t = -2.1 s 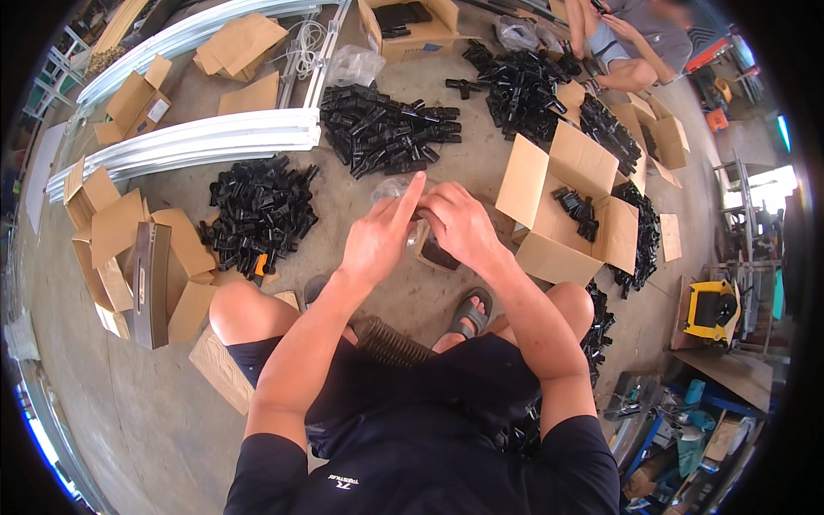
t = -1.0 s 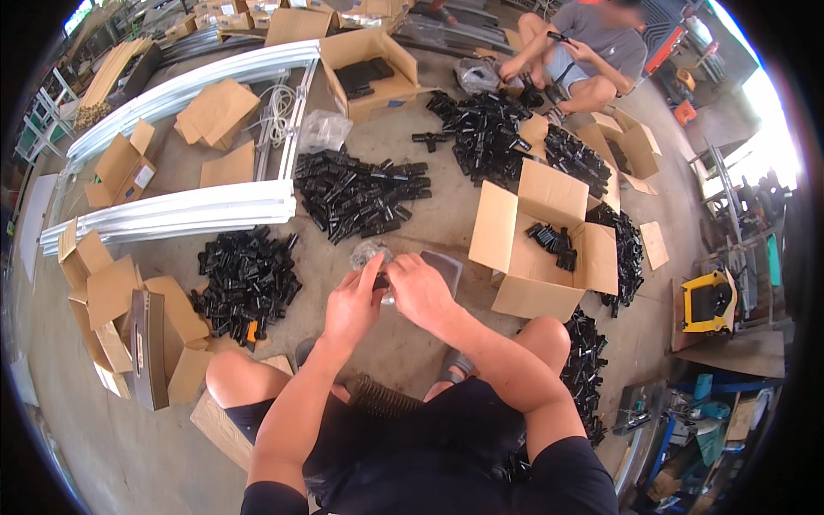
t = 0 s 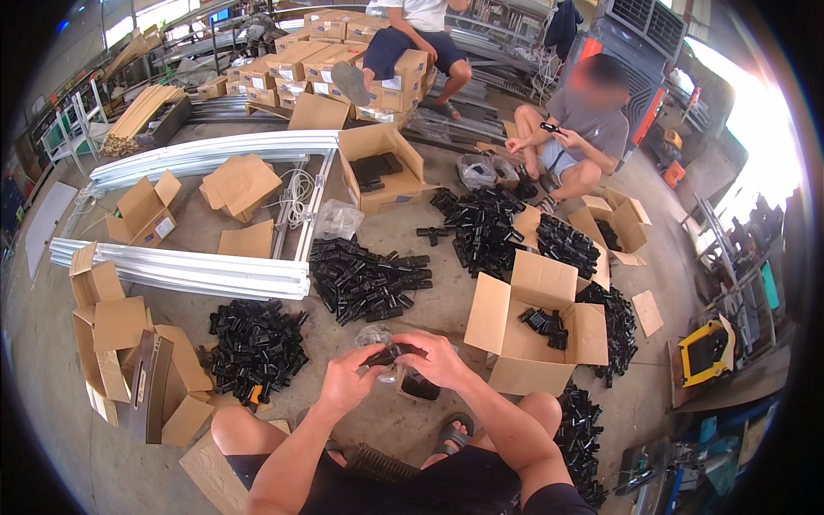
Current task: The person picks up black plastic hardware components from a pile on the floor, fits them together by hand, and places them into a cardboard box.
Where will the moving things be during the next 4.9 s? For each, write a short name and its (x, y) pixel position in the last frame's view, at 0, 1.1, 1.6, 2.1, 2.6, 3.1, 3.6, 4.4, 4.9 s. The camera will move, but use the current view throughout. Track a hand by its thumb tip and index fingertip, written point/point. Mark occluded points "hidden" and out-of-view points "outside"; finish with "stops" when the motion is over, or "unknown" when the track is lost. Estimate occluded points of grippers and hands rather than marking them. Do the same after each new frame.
black plastic pipe clamp joint: (393, 353) (389, 346) (379, 340) (383, 342) (387, 339) (388, 341) (388, 341) (352, 320) (364, 326)
left hand: (384, 369)/(380, 347) (381, 361)/(379, 342) (368, 350)/(372, 340) (371, 351)/(379, 341) (370, 347)/(383, 336) (371, 347)/(383, 337) (374, 350)/(382, 338) (344, 333)/(348, 326) (353, 337)/(356, 332)
right hand: (401, 360)/(394, 338) (403, 345)/(399, 325) (388, 356)/(392, 347) (382, 373)/(392, 320) (385, 368)/(396, 314) (380, 374)/(396, 317) (384, 372)/(393, 315) (400, 357)/(404, 356) (389, 370)/(392, 371)

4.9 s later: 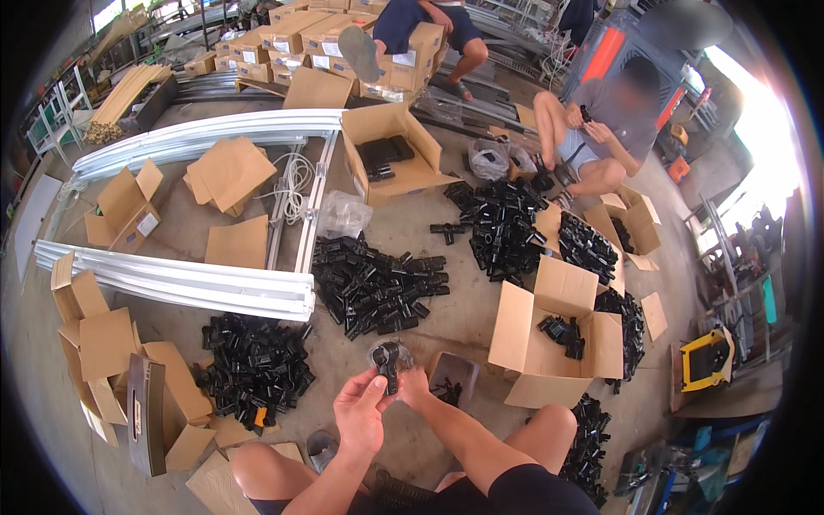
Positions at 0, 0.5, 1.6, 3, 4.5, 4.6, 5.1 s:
black plastic pipe clamp joint: (388, 366) (381, 365) (423, 370) (423, 372) (425, 370) (427, 370) (432, 372)
left hand: (376, 380)/(378, 372) (372, 374)/(374, 366) (411, 383)/(411, 370) (412, 384)/(411, 372) (415, 377)/(414, 368) (416, 379)/(416, 370) (421, 384)/(420, 373)
right hand: (401, 382)/(403, 383) (405, 376)/(407, 369) (438, 380)/(444, 372) (438, 383)/(446, 385) stops

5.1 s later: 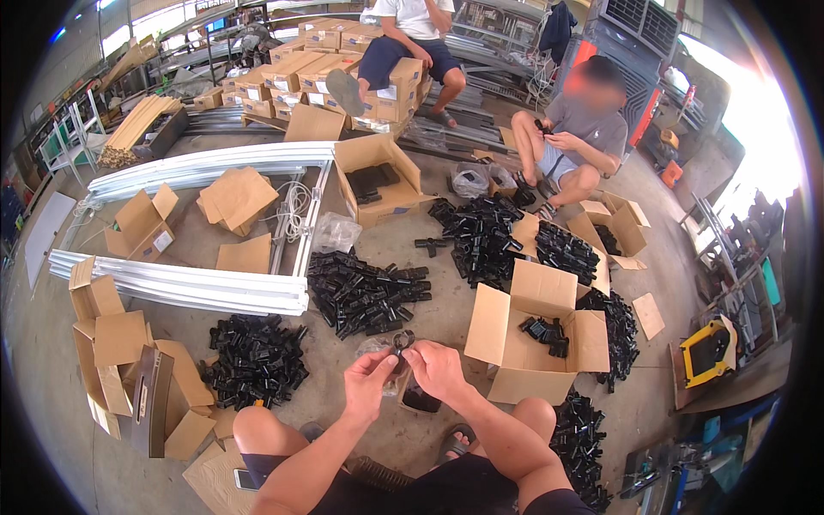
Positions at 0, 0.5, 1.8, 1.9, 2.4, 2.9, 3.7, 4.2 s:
right hand: (407, 352)/(416, 354) (406, 354)/(413, 355) (405, 357)/(413, 353) (406, 356)/(414, 355) (403, 359)/(413, 354) (395, 379)/(400, 333) (401, 377)/(397, 335) (399, 371)/(404, 347)

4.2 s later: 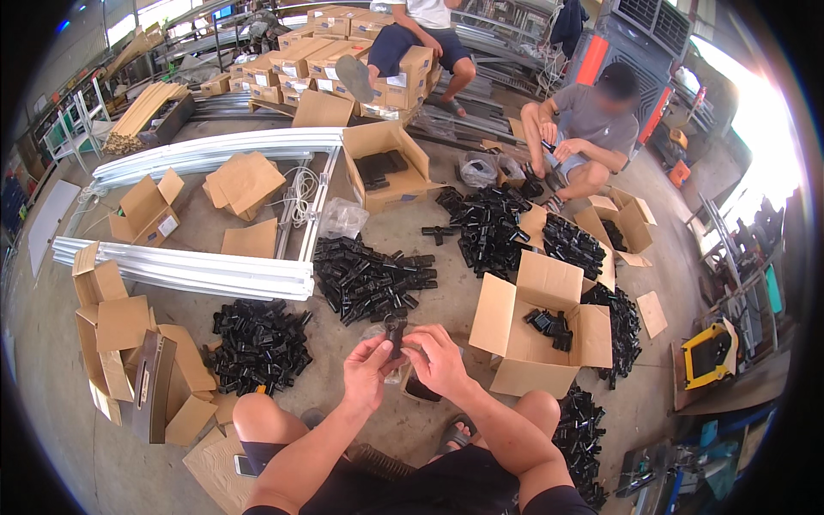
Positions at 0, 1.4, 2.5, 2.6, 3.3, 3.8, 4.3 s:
left hand: (385, 344)/(386, 337) (389, 349)/(388, 340) (396, 352)/(396, 343) (392, 350)/(392, 341) (394, 351)/(394, 342) (404, 356)/(399, 339) (388, 345)/(388, 336)
right hand: (403, 358)/(409, 334) (400, 361)/(404, 323) (414, 343)/(420, 345) (412, 342)/(418, 343) (412, 348)/(417, 343) (421, 340)/(415, 349) (414, 345)/(417, 339)

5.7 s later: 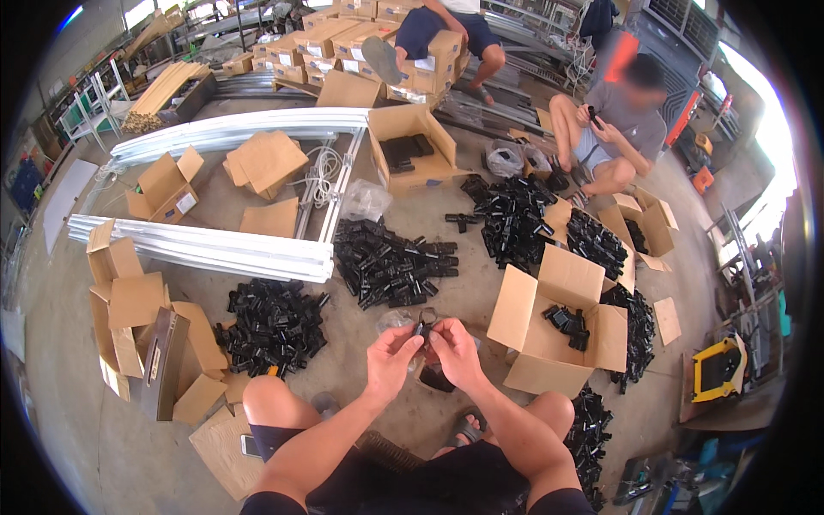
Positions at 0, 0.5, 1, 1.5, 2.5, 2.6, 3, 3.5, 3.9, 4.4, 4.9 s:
left hand: (417, 340)/(416, 327) (423, 345)/(421, 330) (420, 343)/(419, 329) (419, 341)/(418, 327) (413, 336)/(412, 326) (412, 335)/(411, 326) (363, 329)/(362, 324) (399, 340)/(410, 335) (397, 371)/(411, 359) (368, 328)/(370, 315) (369, 342)/(366, 323)
right hand: (432, 335)/(434, 333) (437, 336)/(436, 336) (435, 336)/(435, 335) (435, 334)/(435, 336) (434, 334)/(435, 333) (434, 334)/(436, 333) (435, 328)/(433, 327) (494, 317)/(484, 315) (630, 308)/(622, 312) (574, 335)/(577, 337) (570, 330)/(580, 322)

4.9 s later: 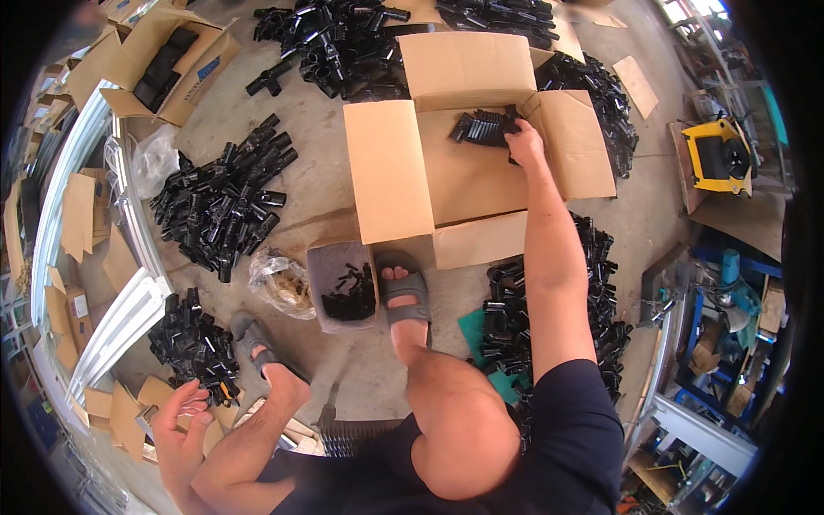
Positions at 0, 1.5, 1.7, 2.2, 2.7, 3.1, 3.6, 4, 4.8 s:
black plastic clamp half: hidden (482, 144) (487, 152) (477, 204) (331, 508) (340, 458) (300, 390) (322, 375) (329, 378)
black plastic clamp half: hidden hidden hidden hidden hidden (338, 453) (332, 407) (323, 370) (331, 370)
left hand: (207, 414)/(195, 384) (253, 444)/(233, 405) (260, 446)/(236, 408) (298, 506)/(265, 475) (347, 511)/(359, 491) (333, 458)/(354, 446) (288, 390)/(307, 383) (319, 382)/(323, 365) (331, 387)/(330, 365)
right hand: (508, 135)/(518, 118) (476, 165)/(482, 147) (486, 164)/(492, 147) (496, 241)/(484, 154) outside (346, 470)/(322, 444) (331, 409)/(328, 388) (327, 384)/(324, 367) (330, 378)/(325, 360)

